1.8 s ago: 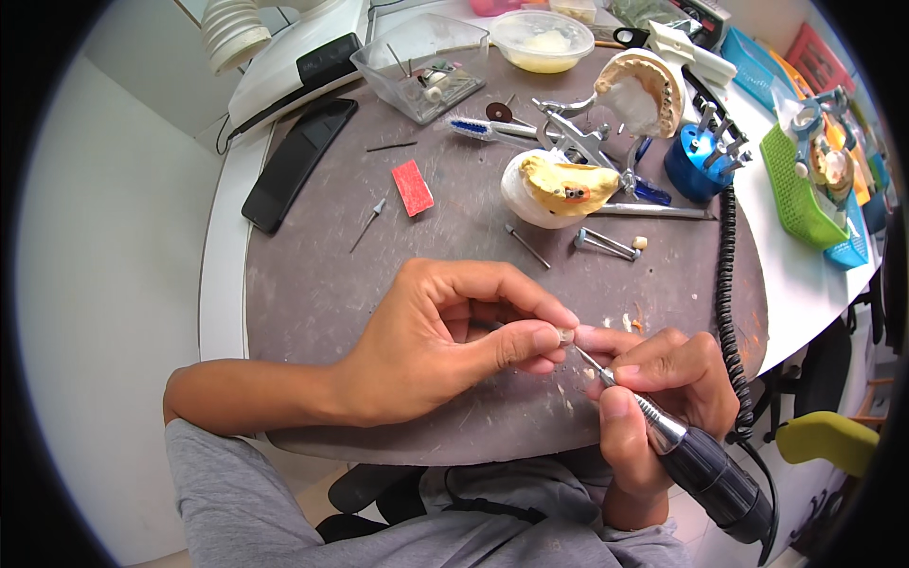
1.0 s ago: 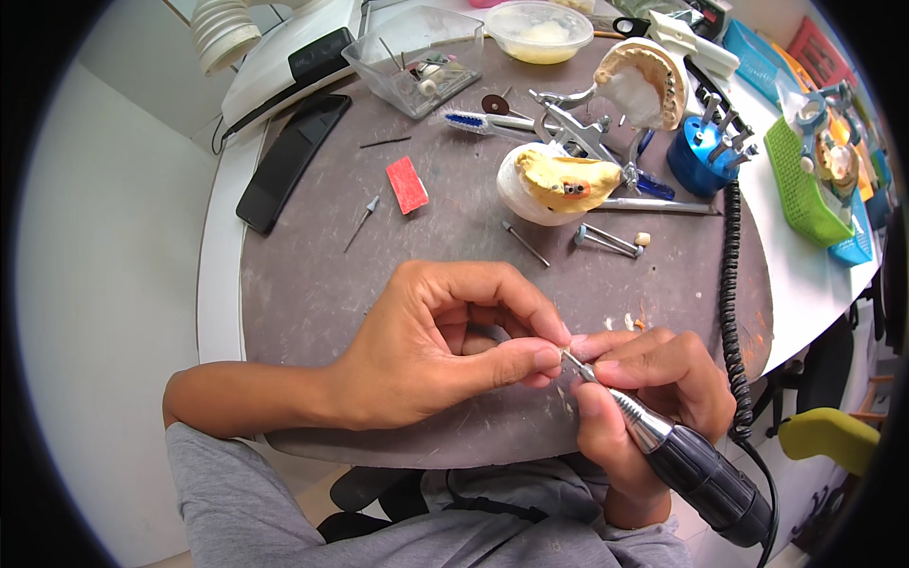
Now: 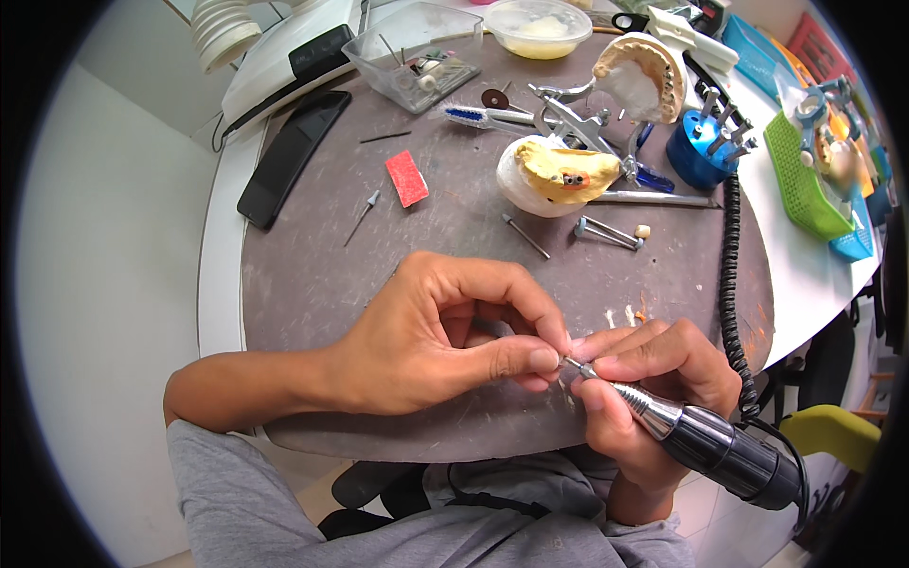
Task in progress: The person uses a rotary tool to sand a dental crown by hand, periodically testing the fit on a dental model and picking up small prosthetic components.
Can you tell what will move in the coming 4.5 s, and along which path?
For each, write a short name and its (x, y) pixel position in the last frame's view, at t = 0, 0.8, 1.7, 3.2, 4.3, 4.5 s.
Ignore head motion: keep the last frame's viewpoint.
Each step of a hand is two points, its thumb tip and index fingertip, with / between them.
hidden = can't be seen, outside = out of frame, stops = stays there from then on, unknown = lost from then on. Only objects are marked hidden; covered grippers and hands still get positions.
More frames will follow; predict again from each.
black and silver rotary handpiece: (699, 439) (693, 463) (666, 466) (719, 446) (698, 460) (688, 457)
right hand: (574, 390)/(605, 362) (593, 396)/(630, 380) (569, 384)/(604, 373) (652, 370)/(672, 353) (592, 392)/(627, 373) (576, 386)/(606, 367)

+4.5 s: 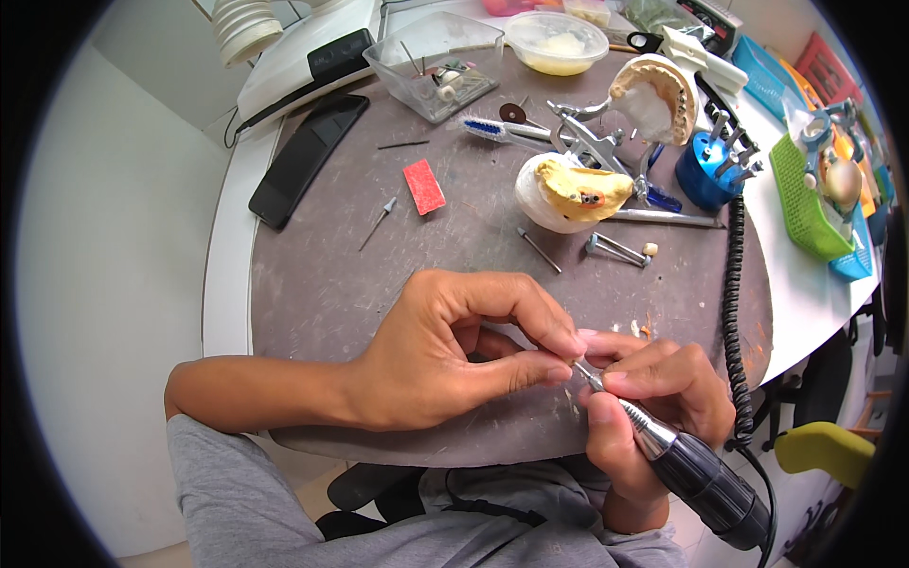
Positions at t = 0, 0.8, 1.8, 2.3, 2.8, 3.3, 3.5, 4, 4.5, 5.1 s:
black and silver rotary handpiece: (687, 466) (670, 475) (665, 476) (690, 474) (677, 478) (681, 471) (681, 471) (673, 476) stops
small ivory dental crown: (574, 361) (572, 362) (572, 362) (575, 348) (567, 343) (573, 364) stops
left hand: (550, 376)/(564, 353) (552, 381)/(564, 356) (553, 380)/(561, 358) (554, 355)/(564, 336) (554, 348)/(557, 324) (555, 374)/(562, 348) (555, 377)/(562, 354) (555, 381)/(561, 362) stops
right hand: (582, 397)/(613, 379) (576, 394)/(604, 384) (573, 396)/(602, 383) (600, 399)/(633, 383) (589, 398)/(627, 382) (575, 395)/(608, 377) (576, 396)/(607, 376) (572, 397)/(606, 385) (573, 399)/(605, 382) (573, 404)/(603, 389)

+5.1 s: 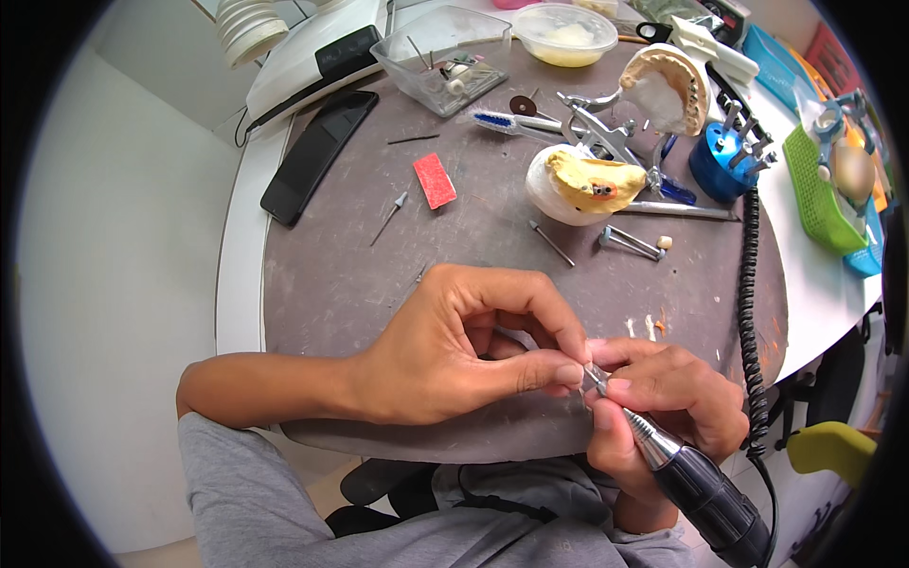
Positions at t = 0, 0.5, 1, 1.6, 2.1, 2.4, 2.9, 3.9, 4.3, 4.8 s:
black and silver rotary handpiece: (687, 477) (691, 477) (786, 435) (809, 275) (778, 229) (782, 243) stops
small ivory dental crown: (585, 368) (587, 372) (581, 345) (571, 327) (562, 296) (523, 214) hidden hidden hidden (536, 262)
articulator with dental models: (608, 142) (608, 142) (608, 142) (608, 142) (608, 142) (608, 142) (608, 142) (608, 106) (570, 125) (570, 125)
left hand: (564, 381)/(575, 359) (566, 380)/(576, 362) (571, 365)/(601, 334) (559, 353)/(570, 320) (555, 318)/(559, 286) (509, 220)/(529, 212) (553, 321)/(553, 305) (542, 330)/(542, 307) (533, 300)/(545, 277) (528, 278)/(534, 249)
right hand: (586, 402)/(616, 387) (587, 400)/(615, 385) (722, 381)/(712, 386) (793, 321)/(831, 252) (775, 246)/(794, 204) (788, 251)/(801, 220) (728, 104)/(722, 95) (657, 56)/(656, 46) (643, 55)/(651, 60) (672, 110)/(664, 98)

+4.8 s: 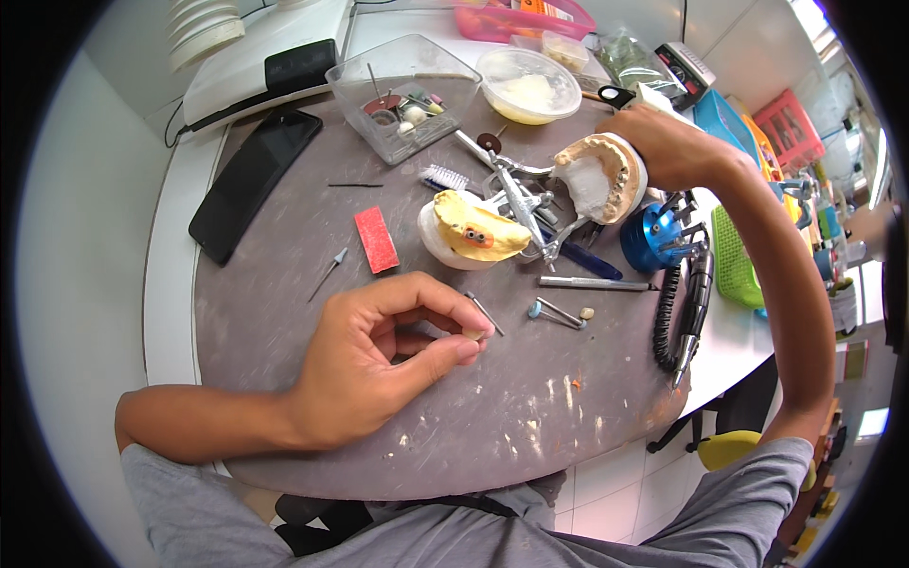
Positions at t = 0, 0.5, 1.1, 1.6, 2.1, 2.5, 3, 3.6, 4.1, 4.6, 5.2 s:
black and silver rotary handpiece: (696, 305) (696, 305) (696, 305) (696, 305) (696, 305) (696, 305) (696, 305) (696, 305) (696, 305) (690, 304) (748, 323)
small ivory dental crown: (474, 335) (486, 334) (495, 383) (502, 420) (502, 420) (501, 418) (498, 416) hidden hidden (472, 356) hidden
thin metal pin tool: hidden hidden hidden (543, 437) (545, 434) (542, 427) (518, 412) (530, 394) (539, 380) stops
left hand: (465, 348)/(474, 324) (479, 351)/(493, 327) (493, 387)/(507, 361) (485, 435)/(500, 413) (487, 436)/(503, 413) (486, 432)/(504, 411) (491, 432)/(505, 411) (498, 443)/(511, 425) (467, 369)/(478, 361) (461, 355)/(466, 346) (581, 311)/(584, 297)
right hand: (614, 176)/(609, 161) (615, 178)/(606, 155) (673, 101)/(671, 90) (536, 442)/(566, 432) (528, 436)/(551, 428) (529, 427)/(547, 415) (520, 413)/(528, 407) (517, 417)/(522, 409) (609, 380)/(631, 363) (676, 309)/(705, 339) (752, 336)/(725, 338)

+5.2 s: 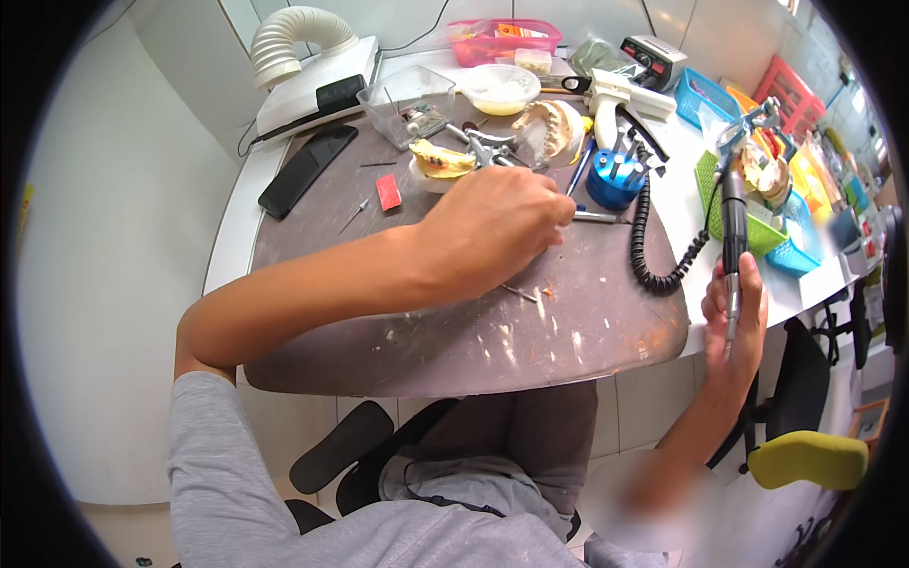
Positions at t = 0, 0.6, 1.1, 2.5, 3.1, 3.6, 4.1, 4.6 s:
black and silver rotary handpiece: (734, 241) (719, 290) (589, 339) (566, 356) (560, 345) (534, 308) (522, 287) (520, 291)
small ivory dental crown: hidden hidden (454, 252) (436, 157) (446, 166) (451, 187) stops
left hand: (548, 234)/(549, 224) (546, 231)/(546, 220) (453, 254)/(467, 251) (446, 174)/(433, 157) (452, 184)/(438, 159) (453, 204)/(446, 182) stops
right hand: (743, 255)/(721, 269) (714, 279)/(689, 278) (533, 311)/(550, 278) (510, 316)/(534, 295) (512, 315)/(526, 282) (508, 321)/(522, 282) (519, 325)/(524, 280) (521, 321)/(535, 281)

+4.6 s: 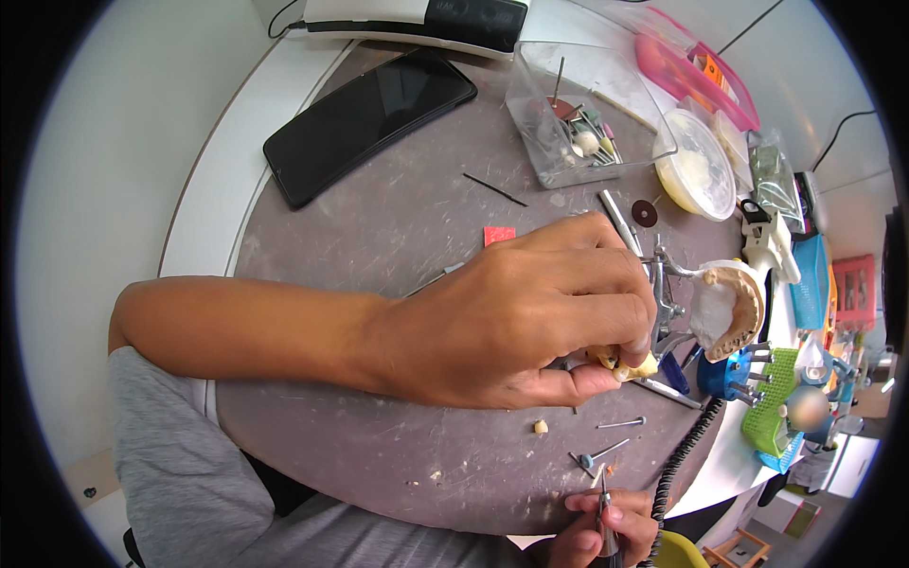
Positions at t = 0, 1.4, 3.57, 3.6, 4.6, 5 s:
black and silver rotary handpiece: (609, 547) outside outside outside outside outside
small ivory dental crown: (621, 372) (539, 495) stops
left hand: (603, 377)/(617, 356) (525, 498)/(539, 489) stops
right hand: (586, 541)/(618, 505) (540, 531)/(576, 530) (523, 530)/(560, 529) (522, 529)/(560, 528) (527, 540)/(563, 539) (528, 533)/(560, 536)

